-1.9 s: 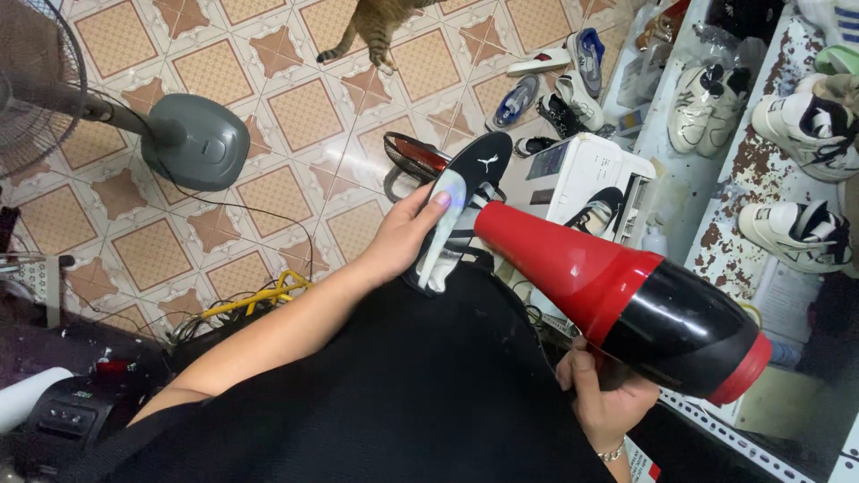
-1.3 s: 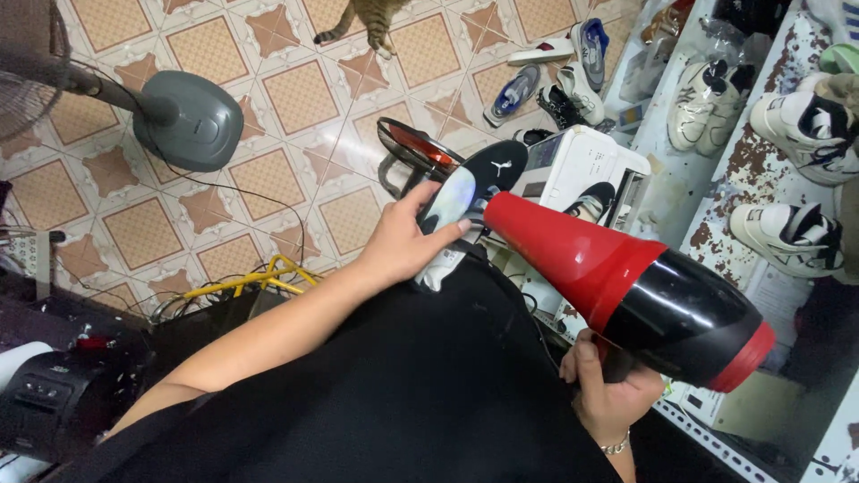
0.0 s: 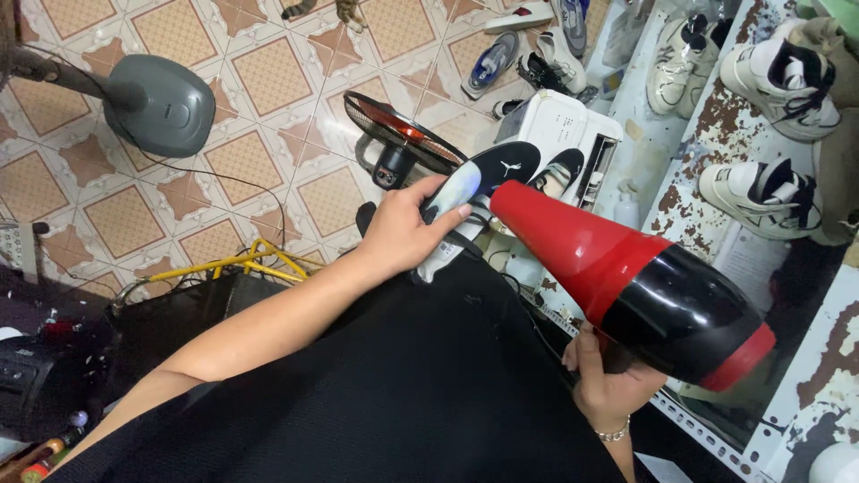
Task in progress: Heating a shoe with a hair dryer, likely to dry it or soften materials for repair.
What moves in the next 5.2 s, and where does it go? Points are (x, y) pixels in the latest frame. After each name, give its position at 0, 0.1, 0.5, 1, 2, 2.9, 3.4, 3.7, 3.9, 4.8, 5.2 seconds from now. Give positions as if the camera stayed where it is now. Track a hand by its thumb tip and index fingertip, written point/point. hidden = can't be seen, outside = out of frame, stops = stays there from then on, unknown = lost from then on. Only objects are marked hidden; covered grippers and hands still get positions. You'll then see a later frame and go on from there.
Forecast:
red and black hair dryer: (631, 286) (625, 286) (619, 286) (624, 282) (628, 286) (636, 282) (624, 287) (638, 283) (628, 284) (672, 287) (637, 281)
left hand: (468, 212)/(453, 184) (469, 212)/(454, 184) (471, 214)/(452, 183) (473, 218)/(449, 181) (435, 192)/(453, 163) (433, 195)/(439, 180) (434, 197)/(435, 174) (435, 199)/(430, 167) (436, 199)/(432, 167) (417, 180)/(438, 175) (418, 183)/(427, 170)
right hand: (585, 326)/(598, 312) (584, 327)/(600, 311) (582, 328)/(599, 310) (587, 324)/(594, 313) (591, 329)/(597, 309) (594, 325)/(605, 306) (591, 327)/(607, 310) (592, 325)/(602, 309) (587, 323)/(595, 315) (612, 331)/(614, 322) (620, 357)/(619, 308)

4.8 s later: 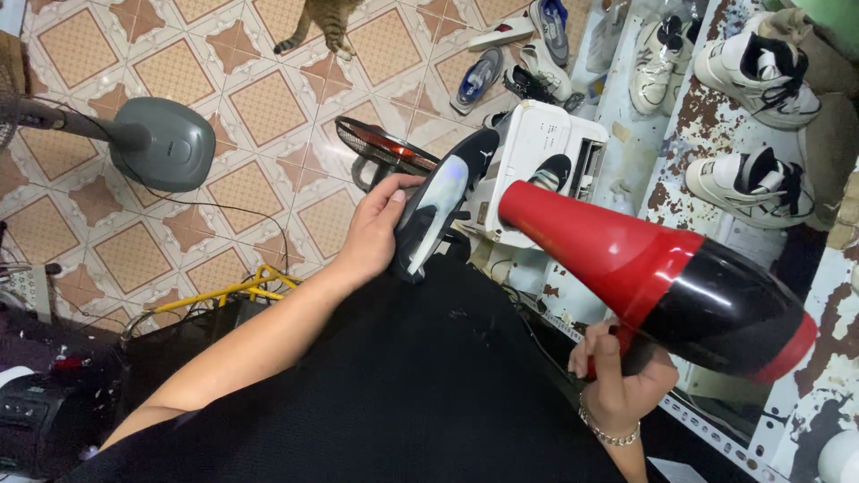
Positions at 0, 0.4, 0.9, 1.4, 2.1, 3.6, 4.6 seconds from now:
red and black hair dryer: (660, 282) (626, 278) (618, 282) (626, 282) (614, 288) (616, 278) (645, 280)
black and white strapped Puma shoe: (443, 204) (444, 204) (446, 204) (455, 209) (451, 203) (454, 184) (455, 185)
left hand: (405, 192)/(426, 186) (406, 195)/(415, 182) (406, 196)/(417, 178) (417, 200)/(426, 182) (414, 197)/(435, 180) (432, 199)/(430, 171) (422, 205)/(429, 173)
right hand: (605, 329)/(606, 321) (615, 355)/(610, 306) (609, 355)/(602, 306) (619, 347)/(607, 308) (619, 355)/(613, 308) (578, 337)/(581, 316) (602, 338)/(592, 323)

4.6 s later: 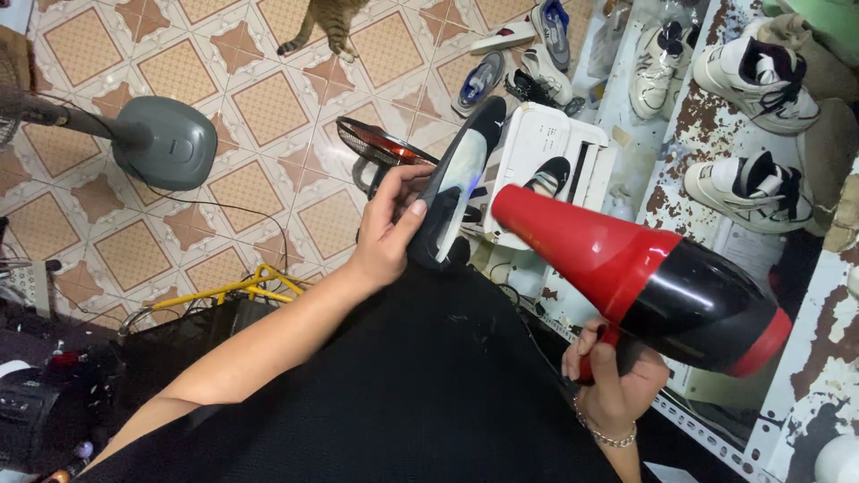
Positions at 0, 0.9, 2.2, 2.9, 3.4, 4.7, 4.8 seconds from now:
red and black hair dryer: (644, 280) (669, 293) (587, 241) (580, 248) (584, 249) (596, 247) (602, 247)
black and white strapped Puma shoe: (456, 184) (470, 197) (415, 199) (416, 202) (416, 203) (418, 190) (419, 188)
left hand: (423, 203)/(430, 172) (420, 194)/(444, 180) (379, 181)/(406, 173) (381, 184)/(409, 174) (382, 189)/(409, 175) (385, 187)/(392, 142) (386, 187)/(393, 141)
right hand: (601, 338)/(592, 323) (611, 342)/(602, 332) (570, 303)/(565, 306) (567, 309)/(561, 311) (562, 310)/(563, 303) (570, 309)/(560, 312) (567, 307)/(561, 313)

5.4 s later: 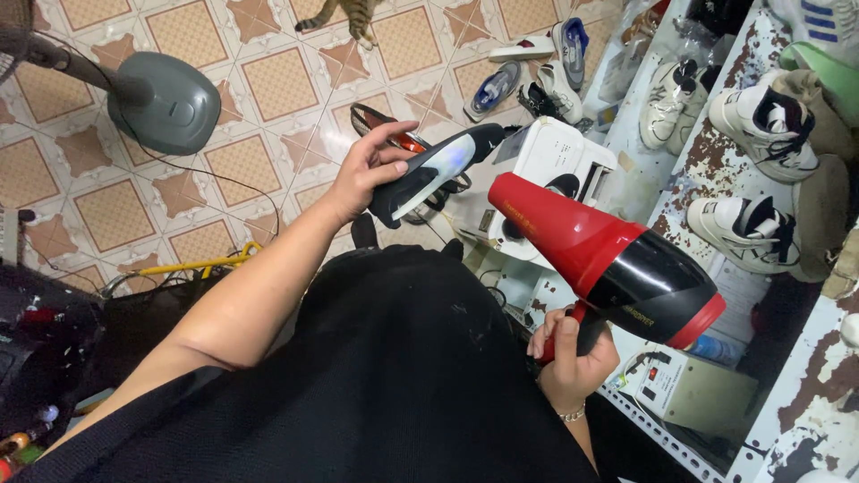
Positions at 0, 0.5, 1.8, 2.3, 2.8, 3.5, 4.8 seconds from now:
red and black hair dryer: (611, 262) (610, 263) (611, 269) (604, 268) (603, 270) (601, 254) (674, 237)
black and white strapped Puma shoe: (434, 174) (433, 174) (432, 171) (433, 174) (436, 178) (430, 184) (395, 197)
left hand: (402, 168)/(414, 126) (400, 169)/(413, 125) (396, 162)/(419, 147) (392, 157)/(415, 150) (393, 152)/(420, 154) (399, 167)/(421, 161) (365, 207)/(380, 179)
right hand: (570, 315)/(562, 311) (568, 316)/(557, 319) (569, 321)/(567, 319) (565, 320)/(565, 316) (568, 324)/(560, 321) (567, 321)/(559, 303) (614, 261)/(649, 267)

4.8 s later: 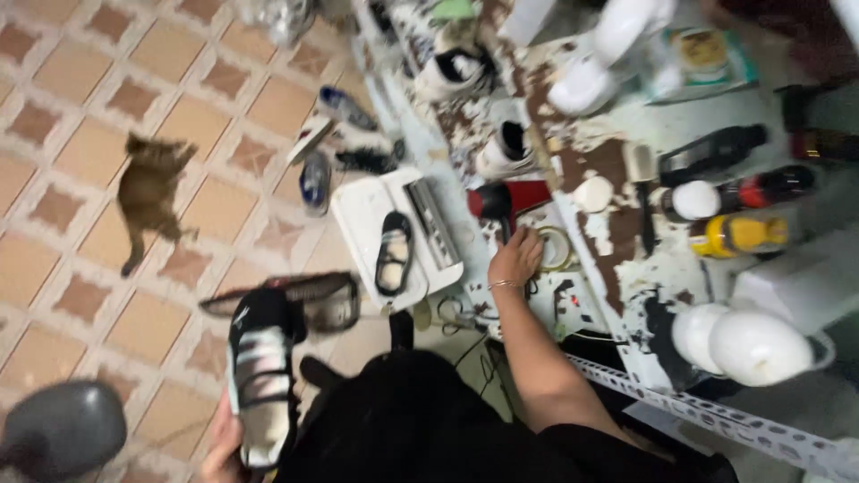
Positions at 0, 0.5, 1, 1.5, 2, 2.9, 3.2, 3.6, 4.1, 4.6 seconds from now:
black and white strapped Puma shoe: (264, 376) (305, 360) (321, 348) (311, 324) (309, 310) (300, 330) (297, 334) (302, 338) (303, 342) (301, 347)
black and white strapped Puma shoe: (393, 252) (393, 252) (401, 250) (375, 283) (332, 310) (310, 339) (308, 343) (304, 352) stops
left hand: (232, 419)/(248, 369) (286, 403)/(281, 354) (300, 392)/(306, 342) (319, 362)/(298, 319) (332, 345)/(283, 306) (319, 362)/(281, 323) (315, 365)/(280, 326) (289, 351)/(282, 337) (283, 352)/(280, 342) (284, 346)/(270, 325)
right hand: (501, 241)/(525, 225) (415, 288)/(421, 273) (411, 280)/(412, 278) (396, 330)/(420, 288) (356, 354)/(382, 288) (347, 374)/(366, 307) (347, 380)/(365, 312) (347, 392)/(365, 318) stops

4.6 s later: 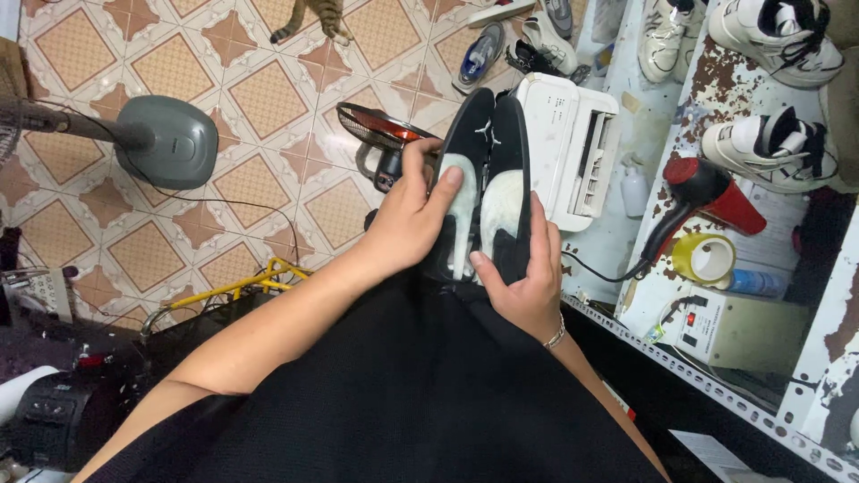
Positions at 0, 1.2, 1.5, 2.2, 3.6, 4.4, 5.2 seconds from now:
red and black hair dryer: (707, 192) (707, 192) (707, 192) (707, 192) (707, 192) (692, 192) (620, 240)
black and white strapped Puma shoe: (460, 185) (458, 182) (451, 181) (417, 230) (521, 195) (463, 210) (419, 189)
black and white strapped Puma shoe: (505, 190) (503, 187) (523, 180) (506, 178) (535, 154) stops
left hand: (454, 173)/(437, 147) (445, 155)/(442, 157) (436, 156)/(441, 151) (406, 212)/(412, 210) (513, 188)/(523, 183) (460, 202)/(465, 237) (422, 167)/(418, 204)
right hand: (477, 257)/(537, 195) (479, 251)/(534, 189) (509, 225)/(533, 188) (507, 193)/(508, 186) (529, 243)/(575, 214) (632, 216)/(666, 225) (604, 280)/(615, 263)

